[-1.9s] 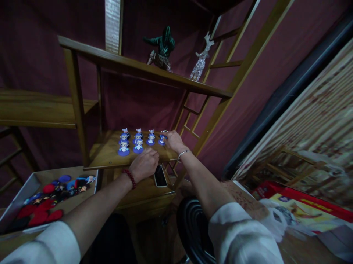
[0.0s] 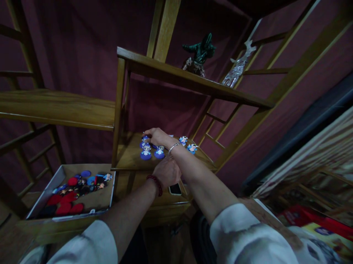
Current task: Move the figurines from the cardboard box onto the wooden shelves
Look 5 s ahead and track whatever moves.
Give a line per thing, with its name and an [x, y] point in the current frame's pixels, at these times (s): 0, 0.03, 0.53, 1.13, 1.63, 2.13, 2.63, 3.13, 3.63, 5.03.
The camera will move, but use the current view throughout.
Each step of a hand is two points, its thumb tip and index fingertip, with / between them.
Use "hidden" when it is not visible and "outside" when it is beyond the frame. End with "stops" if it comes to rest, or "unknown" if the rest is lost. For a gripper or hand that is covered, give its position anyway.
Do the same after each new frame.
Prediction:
right hand: [146, 141]/[142, 137] [146, 141]/[142, 137] [144, 141]/[140, 137] [143, 139]/[139, 134] [158, 142]/[156, 136] [159, 143]/[156, 139] [157, 142]/[155, 139] [155, 142]/[153, 139] [155, 142]/[153, 137] [169, 144]/[164, 140]

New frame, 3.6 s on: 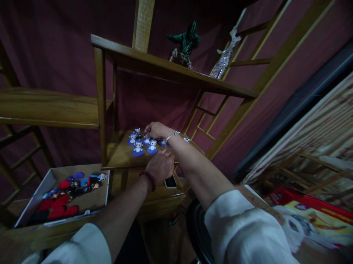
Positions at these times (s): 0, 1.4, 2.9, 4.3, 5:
right hand: [147, 138]/[145, 133] [161, 139]/[156, 135] [172, 141]/[168, 138] [182, 144]/[183, 139] [180, 143]/[179, 138]

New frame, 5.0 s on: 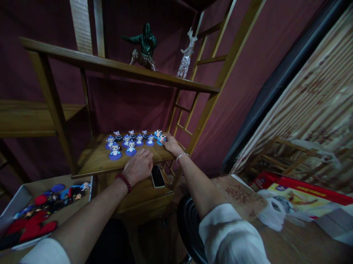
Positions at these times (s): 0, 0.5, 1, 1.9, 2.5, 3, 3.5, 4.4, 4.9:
left hand: [152, 160]/[153, 162] [151, 160]/[152, 162] [151, 160]/[152, 162] [141, 178]/[149, 164] [123, 186]/[135, 172] [123, 189]/[129, 189] [122, 191]/[127, 192] [123, 196]/[127, 195] [97, 187]/[105, 178]
right hand: [162, 141]/[161, 137] [161, 141]/[160, 137] [166, 143]/[167, 136] [158, 152]/[154, 149] [145, 151]/[140, 147] [143, 152]/[138, 150] [143, 152]/[138, 150] [141, 163]/[138, 158] [132, 158]/[134, 150]

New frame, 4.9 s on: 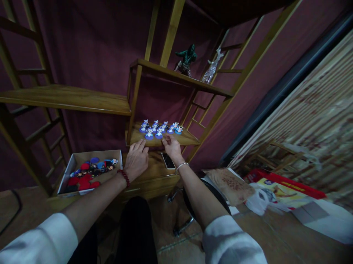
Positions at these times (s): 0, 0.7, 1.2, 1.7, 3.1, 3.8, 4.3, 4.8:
left hand: [148, 154]/[150, 150] [157, 148]/[156, 138] [159, 146]/[156, 137] [157, 146]/[154, 138] [127, 173]/[129, 170] [77, 179]/[79, 172] [77, 171]/[79, 165] [78, 170]/[79, 168]
right hand: [164, 140]/[164, 135] [157, 137]/[162, 131] [157, 137]/[161, 130] [157, 137]/[161, 131] [130, 169]/[129, 160] [103, 176]/[99, 175] [100, 174]/[98, 174] [96, 173]/[94, 173]

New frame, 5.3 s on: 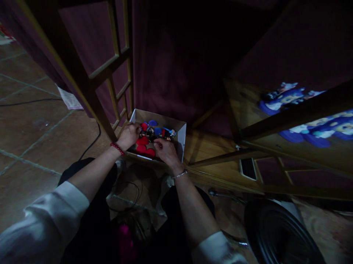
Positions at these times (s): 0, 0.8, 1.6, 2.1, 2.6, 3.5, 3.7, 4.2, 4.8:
purple and white figurine: [139, 130] [154, 136] [160, 134] [161, 135] [162, 137] [164, 135] [164, 135] [166, 136] [163, 140]
left hand: [139, 129]/[141, 128] [153, 135]/[156, 132] [159, 134]/[160, 132] [158, 139]/[161, 132] [160, 143]/[164, 139] [154, 142]/[158, 141] [151, 141]/[155, 139] [145, 139]/[149, 136] [152, 150]/[153, 149]
right hand: [155, 144]/[153, 141] [159, 133]/[155, 134] [159, 137]/[160, 131] [160, 137]/[163, 129] [162, 137]/[162, 131] [163, 138]/[164, 131] [164, 138]/[164, 131] [165, 138]/[165, 131] [164, 142]/[162, 135]

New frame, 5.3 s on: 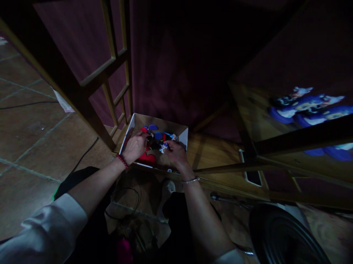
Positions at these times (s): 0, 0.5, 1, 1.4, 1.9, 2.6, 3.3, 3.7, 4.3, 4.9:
left hand: [147, 140]/[150, 137] [145, 130]/[145, 130] [144, 131]/[149, 125] [148, 132]/[148, 128] [145, 132]/[148, 128] [143, 137]/[146, 135] [142, 136]/[143, 136] unknown

